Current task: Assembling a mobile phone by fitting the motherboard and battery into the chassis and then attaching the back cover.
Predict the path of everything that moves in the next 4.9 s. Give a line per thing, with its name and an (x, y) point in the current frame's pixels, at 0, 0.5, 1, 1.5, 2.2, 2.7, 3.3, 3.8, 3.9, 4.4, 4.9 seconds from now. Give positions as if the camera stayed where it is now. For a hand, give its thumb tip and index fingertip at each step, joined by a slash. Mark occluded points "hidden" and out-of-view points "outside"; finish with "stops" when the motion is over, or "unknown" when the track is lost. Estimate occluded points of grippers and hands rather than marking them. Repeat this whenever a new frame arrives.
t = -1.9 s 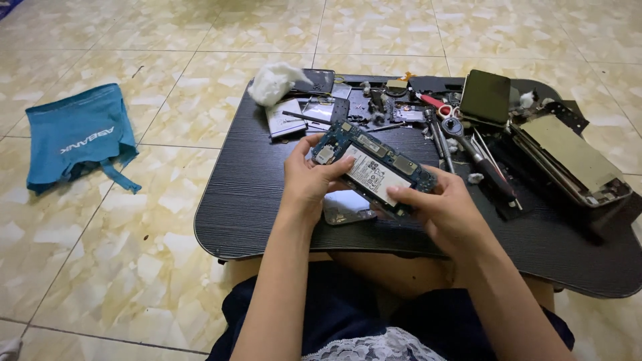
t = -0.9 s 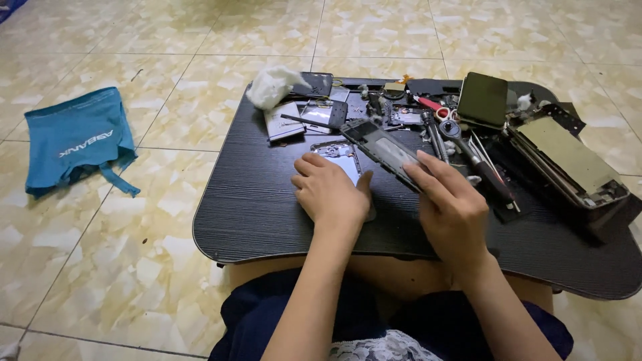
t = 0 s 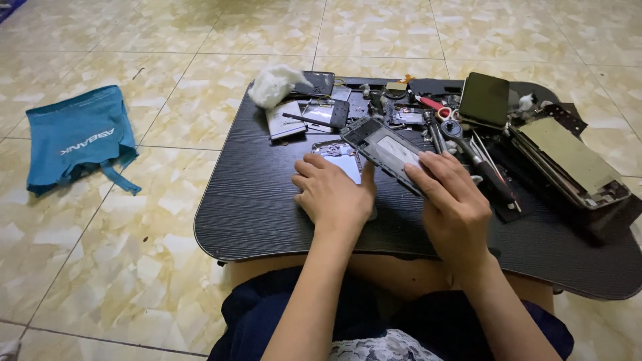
phone chassis with motherboard and battery: (387, 152) (416, 139) (402, 162) (386, 163) (385, 162) (385, 161) (390, 148) (374, 169) (373, 169) (374, 167) (376, 175)
silver-blue phone back cover: (344, 174) (342, 171) (346, 171) (351, 166) (364, 182) (369, 187) (372, 168) (364, 187) (363, 187) (364, 184) (366, 192)
left hand: (371, 166)/(307, 159) (364, 177)/(309, 157) (334, 156)/(331, 156) (318, 136)/(343, 130) (321, 138)/(354, 129) (321, 138)/(356, 125) (318, 140)/(354, 135) (315, 134)/(359, 141) (320, 136)/(355, 143) (329, 157)/(347, 155) (338, 166)/(341, 165)
right hand: (429, 177)/(405, 166) (410, 171)/(436, 155) (405, 174)/(419, 163) (400, 183)/(418, 155) (400, 182)/(416, 154) (398, 184)/(415, 155) (412, 169)/(403, 154) (398, 182)/(374, 178) stops

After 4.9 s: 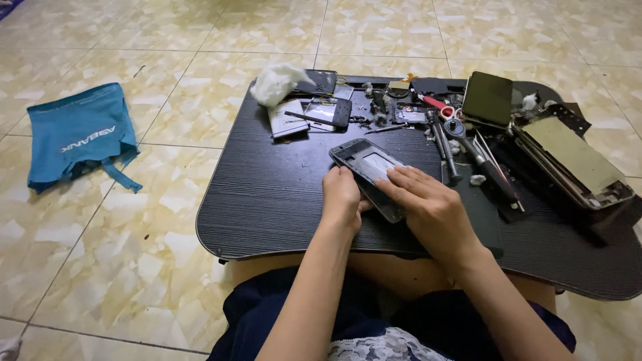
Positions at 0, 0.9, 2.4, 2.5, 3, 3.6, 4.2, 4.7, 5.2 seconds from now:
phone chassis with motherboard and battery: (377, 173) (375, 176) (374, 161) (372, 160) (395, 136) (398, 136) (392, 164) (391, 187) (392, 212)
left hand: (339, 165)/(342, 164) (338, 164)/(341, 161) (372, 165)/(351, 142) (369, 161)/(349, 138) (387, 171)/(375, 149) (387, 171)/(376, 151) (380, 167)/(374, 162) (382, 158)/(379, 160) (373, 157)/(377, 160)
right hand: (399, 183)/(375, 178) (398, 209)/(374, 181) (411, 181)/(412, 166) (405, 187)/(403, 171) (414, 177)/(414, 166) (408, 183)/(415, 168) (417, 177)/(416, 172) (412, 182)/(410, 182) (401, 169)/(399, 184)

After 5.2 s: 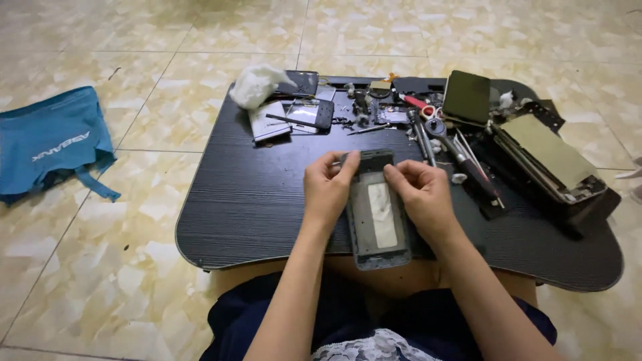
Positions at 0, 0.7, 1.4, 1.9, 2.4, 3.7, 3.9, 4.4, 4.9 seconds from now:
phone chassis with motherboard and battery: (375, 211) (373, 215) (377, 219) (376, 216) (373, 206) (376, 183) stops
left hand: (356, 156)/(360, 159) (356, 157)/(361, 161) (364, 154)/(362, 155) (362, 151)/(365, 171) (349, 145)/(354, 160) (374, 173)/(365, 164) (372, 178)/(365, 166) stops
right hand: (383, 168)/(382, 182) (382, 157)/(379, 172) (383, 157)/(380, 174) (387, 153)/(380, 171) (382, 158)/(376, 172) (385, 163)/(383, 170) (387, 162)/(384, 167) (376, 172)/(381, 166) (388, 159)/(380, 170)

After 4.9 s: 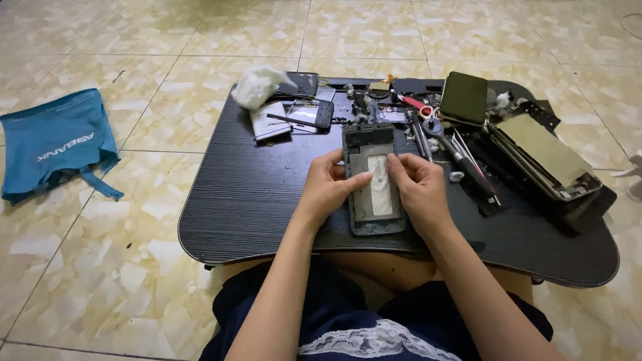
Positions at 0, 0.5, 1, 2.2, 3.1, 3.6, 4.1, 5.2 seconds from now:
left hand: (371, 176)/(363, 162) (343, 150)/(348, 157) (340, 148)/(346, 158) (321, 139)/(343, 150) (370, 175)/(355, 163) (365, 180)/(347, 173) (360, 181)/(340, 171) (382, 215)/(370, 166)
right hand: (387, 157)/(379, 167) (382, 160)/(373, 174) (382, 162)/(374, 175) (397, 160)/(400, 157) (399, 154)/(401, 173) (393, 158)/(407, 174) (389, 169)/(404, 181) (387, 203)/(386, 171)

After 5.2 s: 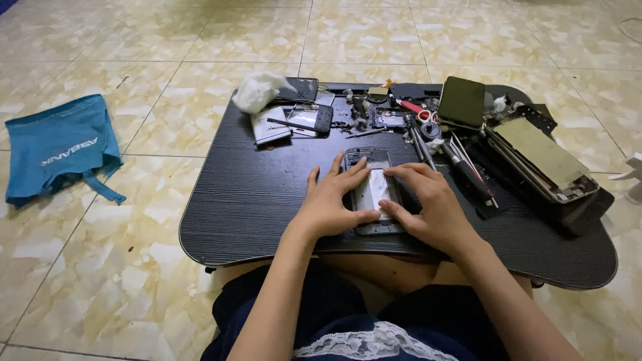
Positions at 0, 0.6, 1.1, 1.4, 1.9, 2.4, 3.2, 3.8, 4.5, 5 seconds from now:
small white cotton wad: (500, 103) (500, 103) (500, 103) (500, 103) (500, 103) (500, 103) (504, 96) (507, 92) (525, 71) (516, 75)
left hand: (382, 218)/(370, 169) (320, 155)/(326, 171) (325, 157)/(330, 171) (328, 158)/(332, 172) (339, 164)/(333, 172) (381, 141)/(381, 149) (474, 100)/(472, 93) (499, 106)/(499, 95) (543, 84)/(523, 71) (452, 78)/(456, 90)
right hand: (387, 206)/(385, 174) (425, 169)/(423, 193) (421, 173)/(421, 179) (422, 175)/(421, 179) (420, 177)/(420, 178) (438, 153)/(440, 159) (498, 105)/(501, 107) (502, 89)/(506, 93) (525, 65)/(529, 74) (520, 70)/(525, 78)

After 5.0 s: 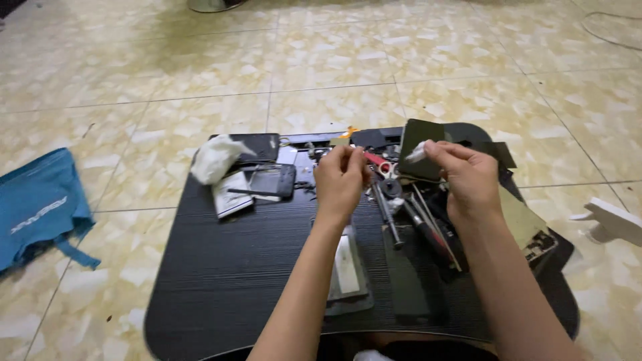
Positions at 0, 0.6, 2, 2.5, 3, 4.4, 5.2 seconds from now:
small white cotton wad: (418, 151) (385, 165) (481, 184) (488, 192) (487, 194) (432, 171) (297, 211)
spray bottle with white trigger: (605, 226) (605, 226) (553, 216) (552, 204) (546, 205) (528, 230) (491, 279)
left hand: (360, 153)/(367, 163) (374, 169)/(372, 170) (475, 188)/(467, 181) (480, 195)/(475, 188) (480, 199)/(477, 190) (426, 176)/(427, 175) (297, 217)/(288, 198)
right hand: (423, 144)/(430, 148) (389, 154)/(397, 158) (506, 199)/(540, 199) (507, 199)/(526, 197) (503, 196)/(525, 191) (511, 216)/(535, 222) (307, 207)/(314, 202)

